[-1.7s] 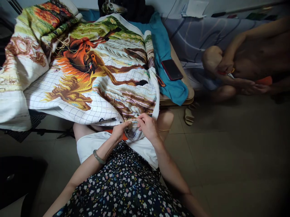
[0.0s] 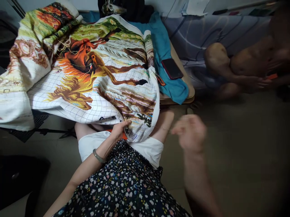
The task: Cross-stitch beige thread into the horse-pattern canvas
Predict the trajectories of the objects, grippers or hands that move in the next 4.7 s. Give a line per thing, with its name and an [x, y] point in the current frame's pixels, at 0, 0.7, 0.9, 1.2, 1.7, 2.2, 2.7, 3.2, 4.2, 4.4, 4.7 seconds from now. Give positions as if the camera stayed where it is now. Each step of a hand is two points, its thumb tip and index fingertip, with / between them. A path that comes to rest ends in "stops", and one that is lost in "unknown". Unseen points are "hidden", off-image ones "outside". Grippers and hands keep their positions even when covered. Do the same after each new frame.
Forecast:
needle with beige thread: [170, 131] [134, 123] [133, 122] [131, 124] [131, 124] [133, 120] [174, 107] [187, 129] [134, 123] [132, 123] [131, 124]
right hand: [180, 119]/[176, 119] [136, 124]/[132, 123] [135, 124]/[133, 123] [132, 125]/[132, 127] [132, 124]/[132, 126] [134, 119]/[136, 119] [177, 104]/[167, 112] [182, 117]/[176, 118] [136, 124]/[133, 125] [134, 125]/[133, 125] [132, 126]/[132, 127]

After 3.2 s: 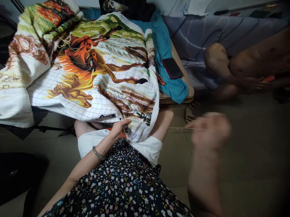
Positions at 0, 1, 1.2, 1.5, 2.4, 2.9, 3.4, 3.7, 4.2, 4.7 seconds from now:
needle with beige thread: [186, 127] [134, 122] [132, 121] [131, 123] [133, 122] [131, 122] [131, 121] [133, 117] [168, 109] [204, 126]
right hand: [182, 116]/[175, 117] [136, 123]/[133, 123] [134, 123]/[132, 123] [132, 125]/[132, 125] [133, 123]/[131, 123] [132, 123]/[131, 124] [132, 122]/[131, 123] [134, 120]/[135, 115] [181, 108]/[174, 105] [218, 115]/[214, 119]

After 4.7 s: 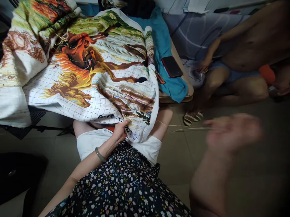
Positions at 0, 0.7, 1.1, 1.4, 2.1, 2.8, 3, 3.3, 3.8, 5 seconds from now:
needle with beige thread: [204, 125] [134, 121] [134, 120] [132, 122] [131, 122] [133, 118] [136, 116] [137, 118] [140, 122] [131, 123]
right hand: [218, 115]/[213, 118] [136, 122]/[133, 121] [135, 123]/[134, 119] [133, 124]/[133, 125] [132, 124]/[132, 125] [132, 119]/[133, 116] [141, 114]/[139, 116] unknown

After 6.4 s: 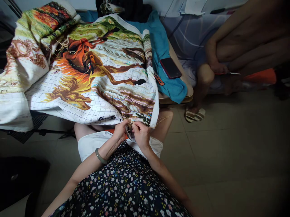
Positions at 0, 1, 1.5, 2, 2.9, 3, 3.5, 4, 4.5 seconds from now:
needle with beige thread: [132, 124] [136, 115] hidden hidden [134, 123] [134, 123] [132, 125] stops
right hand: [135, 124]/[131, 126] [136, 117]/[134, 117] unknown

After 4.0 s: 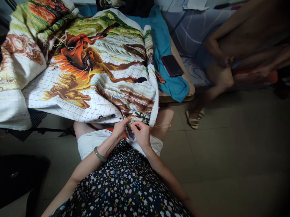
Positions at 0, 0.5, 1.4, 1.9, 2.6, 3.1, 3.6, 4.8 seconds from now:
needle with beige thread: [131, 124] [131, 123] [134, 121] [172, 108] [138, 122] [135, 122] [135, 121] [132, 124]
right hand: [133, 124]/[131, 126] [133, 124]/[131, 125] [134, 122]/[136, 120] [187, 106]/[181, 105] [143, 124]/[140, 123] [137, 124]/[133, 122] [137, 123]/[133, 122] [133, 125]/[132, 126]

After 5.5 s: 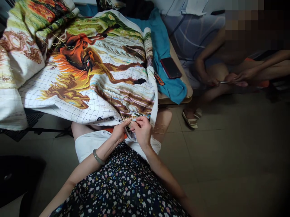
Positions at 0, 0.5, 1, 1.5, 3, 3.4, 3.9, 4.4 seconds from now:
needle with beige thread: [135, 121] [163, 109] [147, 117] [134, 124] [131, 124] [136, 119] [178, 108] hidden
right hand: [134, 121]/[136, 120] [159, 107]/[152, 109] unknown

